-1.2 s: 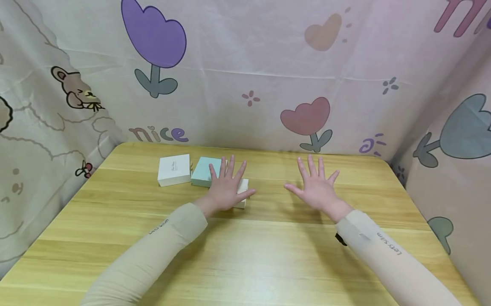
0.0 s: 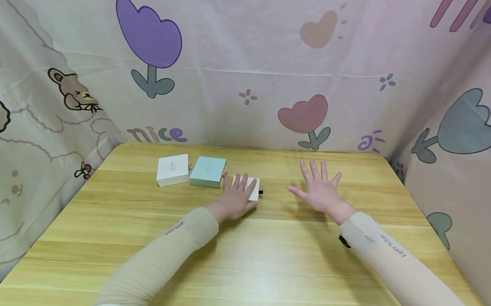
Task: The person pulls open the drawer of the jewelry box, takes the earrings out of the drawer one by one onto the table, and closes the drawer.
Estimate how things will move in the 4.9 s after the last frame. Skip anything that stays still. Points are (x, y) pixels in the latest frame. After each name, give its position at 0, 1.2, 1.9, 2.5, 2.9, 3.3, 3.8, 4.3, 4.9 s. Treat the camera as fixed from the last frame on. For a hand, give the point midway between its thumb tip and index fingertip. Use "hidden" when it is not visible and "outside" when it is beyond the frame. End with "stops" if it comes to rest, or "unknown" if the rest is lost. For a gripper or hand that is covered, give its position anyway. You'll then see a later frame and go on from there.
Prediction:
white jewelry box with black pull tab: (249, 190) (269, 195) stops
right hand: (292, 174) (292, 189) (284, 193) (278, 196) (285, 198) (293, 199) (295, 196) (284, 193) (288, 186)

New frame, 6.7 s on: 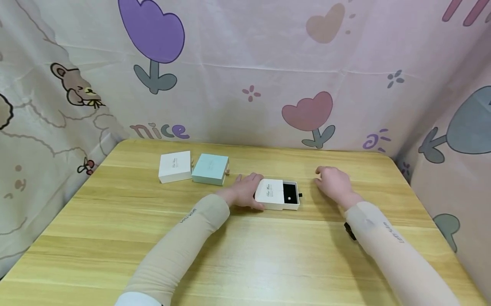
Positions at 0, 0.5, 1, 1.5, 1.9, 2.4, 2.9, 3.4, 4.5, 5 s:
pearl earring: (289, 198) (291, 194) (293, 190) (296, 186) (322, 177) (334, 182) hidden hidden hidden (335, 184)
right hand: (313, 178) (283, 201) (284, 202) (294, 188) (321, 179) (334, 184) (335, 187) (334, 185) (298, 191) (292, 194)

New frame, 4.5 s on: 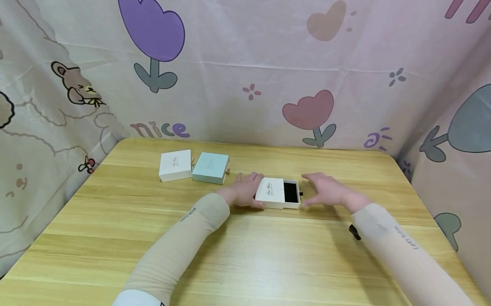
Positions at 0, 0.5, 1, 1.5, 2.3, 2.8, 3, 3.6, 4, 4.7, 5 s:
white jewelry box with black pull tab: (270, 192) (270, 192) (270, 192) (270, 193) (271, 192) (271, 192) (271, 192) (276, 188) (280, 180) (283, 170) (283, 168)
right hand: (299, 190) (292, 193) (290, 192) (287, 193) (281, 193) (273, 196) (274, 196) (279, 192) (283, 182) (285, 170) (286, 168)

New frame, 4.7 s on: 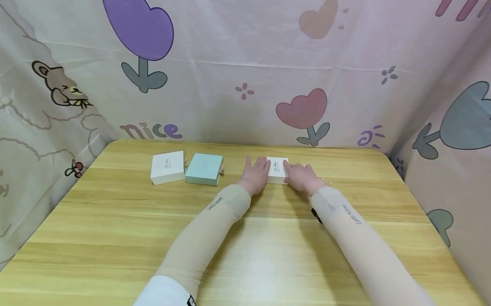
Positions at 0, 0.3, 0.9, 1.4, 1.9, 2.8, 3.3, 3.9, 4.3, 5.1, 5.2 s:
mint blue jewelry box: (204, 169) (204, 169) (204, 169) (204, 170) (219, 180) (247, 195) (247, 197) (262, 198) (270, 199) stops
left hand: (265, 170) (265, 168) (253, 163) (221, 176) (233, 188) (257, 210) (238, 196) unknown
right hand: (280, 170) (280, 167) (282, 166) (286, 180) (293, 188) (293, 190) (297, 191) (289, 195) (285, 204) (292, 203) (294, 202)

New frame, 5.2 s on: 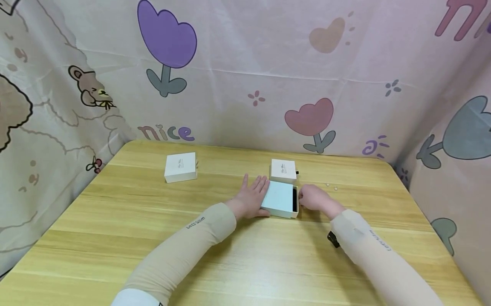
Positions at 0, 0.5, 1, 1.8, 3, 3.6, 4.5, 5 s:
silver star earring: hidden (295, 197) (293, 197) hidden (317, 183) hidden hidden hidden
right hand: (300, 203) (308, 203) (305, 203) (291, 201) (315, 185) (316, 188) (290, 203) (293, 206)

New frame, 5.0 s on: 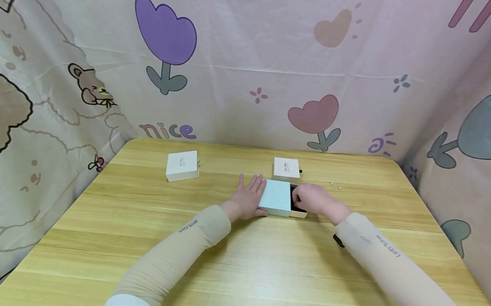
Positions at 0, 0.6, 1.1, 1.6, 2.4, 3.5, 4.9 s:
silver star earring: (296, 203) (297, 202) (325, 184) hidden hidden hidden (328, 192)
right hand: (296, 206) (298, 203) (323, 185) (330, 190) (314, 184) (298, 198) (281, 201)

